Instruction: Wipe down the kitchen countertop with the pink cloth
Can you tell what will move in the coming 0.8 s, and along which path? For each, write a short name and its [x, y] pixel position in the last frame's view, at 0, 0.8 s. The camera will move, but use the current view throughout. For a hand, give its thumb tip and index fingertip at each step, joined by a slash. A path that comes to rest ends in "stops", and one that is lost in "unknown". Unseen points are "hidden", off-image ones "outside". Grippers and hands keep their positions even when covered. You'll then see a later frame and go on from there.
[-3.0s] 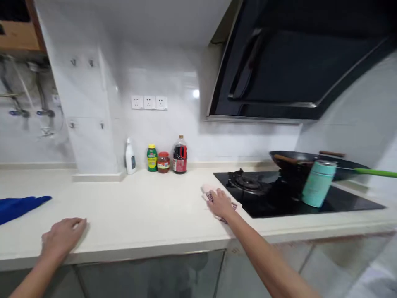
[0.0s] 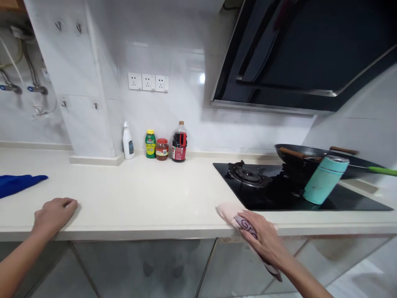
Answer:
pink cloth with purple pattern: [239, 222] [252, 227]
right hand: [243, 226]/[238, 213] [261, 238]/[254, 215]

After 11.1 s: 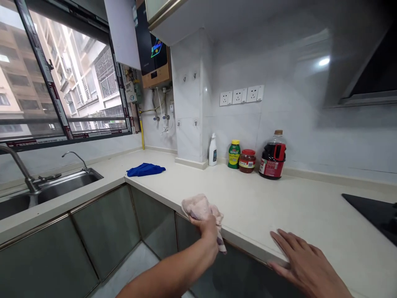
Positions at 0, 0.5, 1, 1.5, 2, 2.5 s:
pink cloth with purple pattern: [203, 214] [212, 224] [183, 193] [199, 211] [204, 217] [181, 205]
left hand: [212, 214]/[192, 213] [220, 229]/[201, 220] [182, 191]/[178, 180] [203, 208]/[203, 196] [228, 243]/[230, 218] [199, 218]/[197, 200]

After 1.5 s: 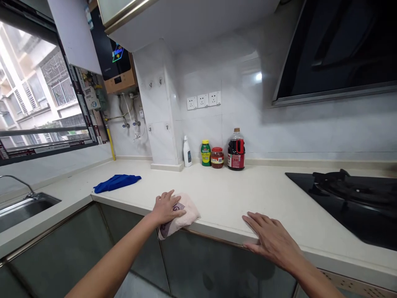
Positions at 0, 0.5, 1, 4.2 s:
pink cloth with purple pattern: [180, 214] [185, 219] [160, 212] [158, 211]
left hand: [183, 210]/[182, 198] [210, 239]/[209, 214] [181, 222]/[176, 204] [161, 224]/[164, 210]
right hand: [247, 241]/[243, 219] [248, 241]/[244, 220] [249, 242]/[245, 220] [247, 238]/[248, 227]

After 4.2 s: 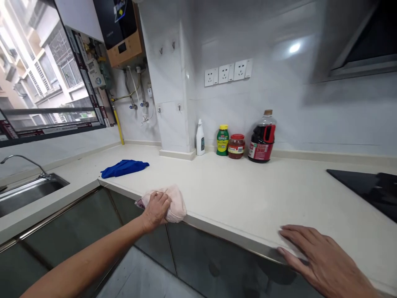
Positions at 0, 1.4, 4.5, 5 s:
pink cloth with purple pattern: [166, 203] [224, 219] outside hidden
left hand: [169, 218]/[173, 202] [191, 188]/[190, 187] unknown
right hand: [281, 252]/[279, 236] [211, 220]/[210, 206] outside unknown

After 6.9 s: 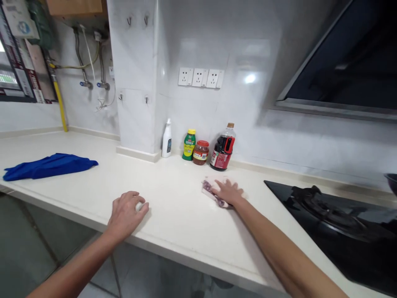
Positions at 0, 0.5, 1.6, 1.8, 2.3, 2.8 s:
pink cloth with purple pattern: [218, 194] [163, 239] [194, 236] [158, 248] [287, 263] outside
right hand: [210, 189]/[216, 182] [169, 246]/[157, 230] [198, 245]/[195, 226] [159, 268]/[157, 238] [305, 264]/[292, 258] outside/[378, 296]

